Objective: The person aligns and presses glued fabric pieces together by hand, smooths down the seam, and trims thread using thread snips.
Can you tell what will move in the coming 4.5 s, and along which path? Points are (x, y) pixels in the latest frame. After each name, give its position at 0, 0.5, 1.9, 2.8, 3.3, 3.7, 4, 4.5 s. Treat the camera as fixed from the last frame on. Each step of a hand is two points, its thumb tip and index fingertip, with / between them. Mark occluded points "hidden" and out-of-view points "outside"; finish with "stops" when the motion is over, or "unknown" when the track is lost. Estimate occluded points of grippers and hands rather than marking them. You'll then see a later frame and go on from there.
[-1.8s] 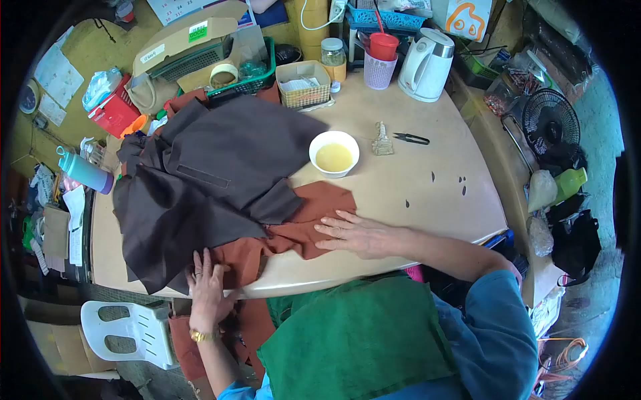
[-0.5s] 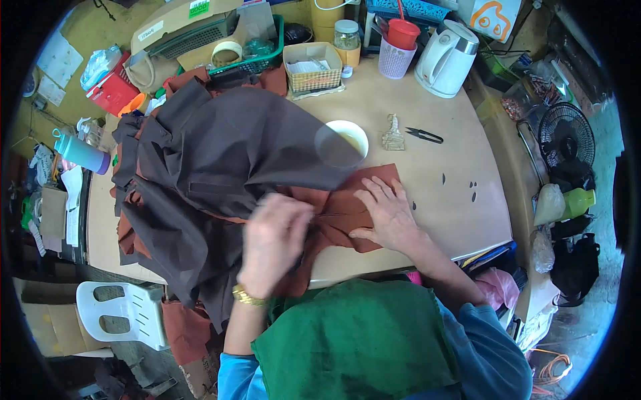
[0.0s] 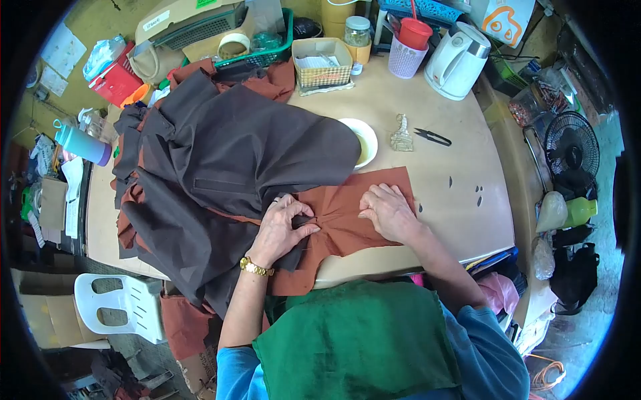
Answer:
dark brown and rust fabric piece: (258, 198) (258, 198) (259, 201) (269, 191) (270, 188) (271, 187) (269, 194) (261, 204)
left hand: (315, 228)/(310, 215) (331, 230)/(331, 197) (320, 222)/(316, 214) (321, 229)/(326, 221) (316, 228)/(327, 222) (316, 229)/(327, 222) (316, 229)/(326, 223) (326, 239)/(327, 208)
right hand: (361, 214)/(366, 209) (361, 215)/(365, 209) (330, 217)/(332, 212) (420, 209)/(411, 199) (373, 238)/(375, 208) (419, 203)/(425, 199) (413, 197)/(421, 191) (381, 240)/(378, 205)

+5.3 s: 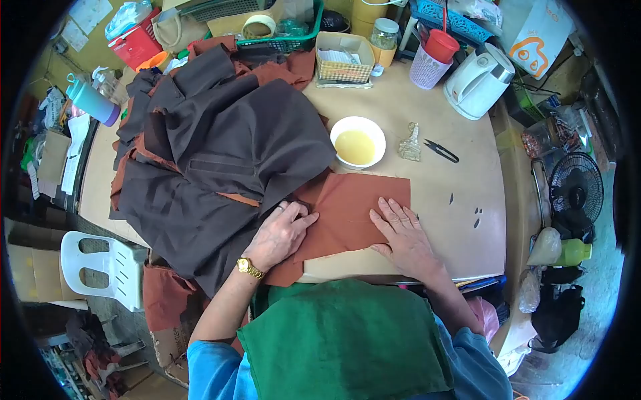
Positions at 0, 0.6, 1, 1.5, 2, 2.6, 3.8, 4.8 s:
left hand: (303, 228)/(316, 217) (299, 235)/(314, 216) (297, 235)/(313, 218) (296, 235)/(314, 219) (291, 233)/(307, 222) stops
right hand: (374, 248)/(374, 214) (353, 173)/(361, 158) (376, 150)/(375, 154) (372, 182)/(361, 199) (330, 234)/(319, 216) (328, 241)/(313, 216) (343, 243)/(328, 214) (368, 174)/(373, 155)

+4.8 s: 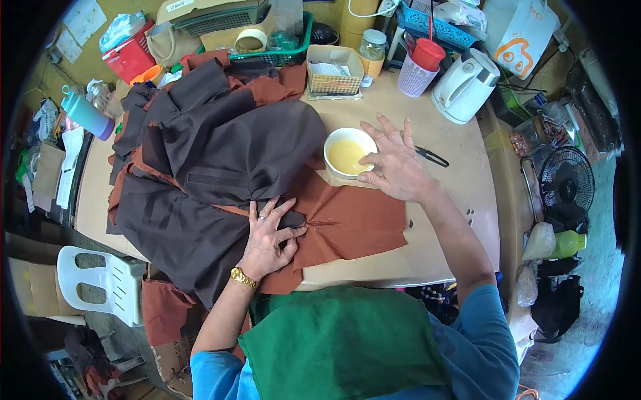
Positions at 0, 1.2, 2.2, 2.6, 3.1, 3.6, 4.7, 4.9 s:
dark brown and rust fabric piece: (248, 190) (250, 192) (255, 192) (253, 191) (254, 191) (257, 192) (263, 190) (264, 190)
right hand: (362, 182)/(366, 164) (366, 252)/(350, 223) (389, 259)/(376, 231) (352, 192)/(358, 164) (385, 207)/(384, 181) (375, 254)/(363, 227) (399, 256)/(389, 225) (395, 259)/(388, 224)

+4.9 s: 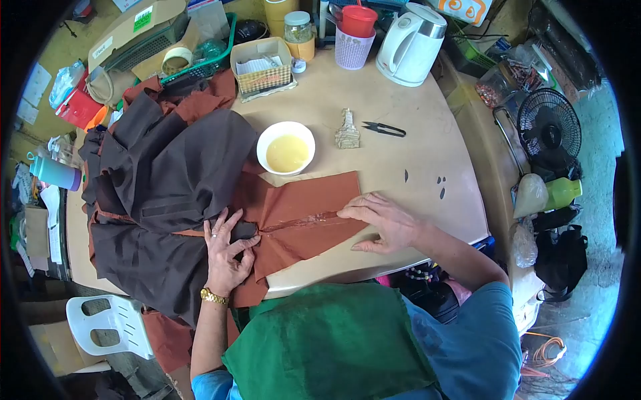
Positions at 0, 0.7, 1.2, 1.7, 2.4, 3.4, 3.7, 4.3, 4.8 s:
right hand: (357, 252)/(340, 216) (344, 253)/(313, 216) (350, 256)/(315, 220) (357, 251)/(337, 222) (342, 242)/(328, 207) (305, 258)/(272, 226) (311, 257)/(282, 229) (349, 257)/(330, 228) (380, 230)/(379, 203)

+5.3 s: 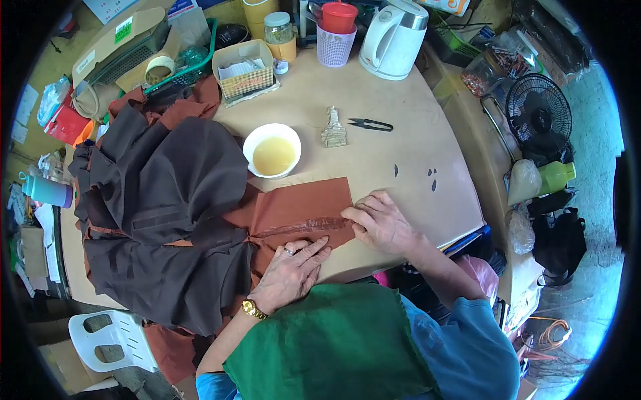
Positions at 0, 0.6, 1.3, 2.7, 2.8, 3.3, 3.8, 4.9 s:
dark brown and rust fabric piece: (205, 220) (205, 217) (192, 224) (198, 224) (197, 224) (197, 223) (195, 222) (204, 215)
left hand: (314, 271)/(329, 249) (289, 256)/(300, 240) (250, 242)/(244, 235) (271, 237)/(269, 227) (270, 235)/(269, 227) (272, 236)/(272, 230) (281, 228)/(279, 223) (313, 209)/(314, 205)
right hand: (356, 225)/(344, 210) (363, 197)/(373, 176) (334, 238)/(325, 210) (303, 238)/(302, 213) (303, 237)/(302, 212) (300, 236)/(299, 210) (322, 219)/(326, 192) (330, 250)/(324, 226)

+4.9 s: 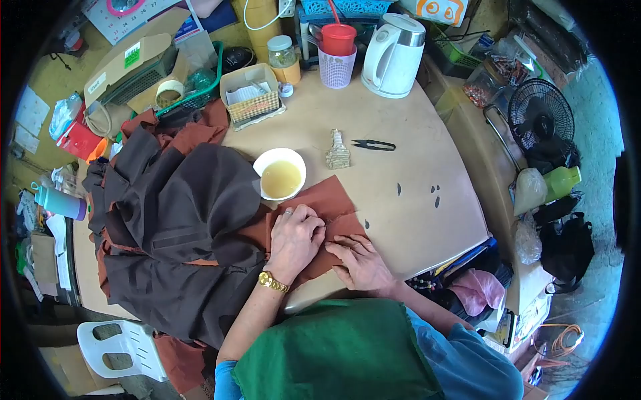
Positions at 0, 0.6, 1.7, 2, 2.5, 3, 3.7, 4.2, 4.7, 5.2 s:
left hand: (319, 229)/(319, 225) (332, 226)/(330, 223) (351, 224)/(348, 215) (345, 229)/(341, 207) (345, 225)/(341, 208) (313, 242)/(303, 221) (330, 240)/(333, 231) (328, 242)/(336, 231) (340, 227)/(338, 222) (326, 236)/(321, 233)
right hand: (335, 268)/(329, 245) (343, 274)/(335, 249) (351, 276)/(344, 252) (367, 242)/(372, 213) (360, 224)/(351, 195) (362, 221)/(365, 189) (362, 219)/(365, 183) (357, 221)/(364, 183) stops

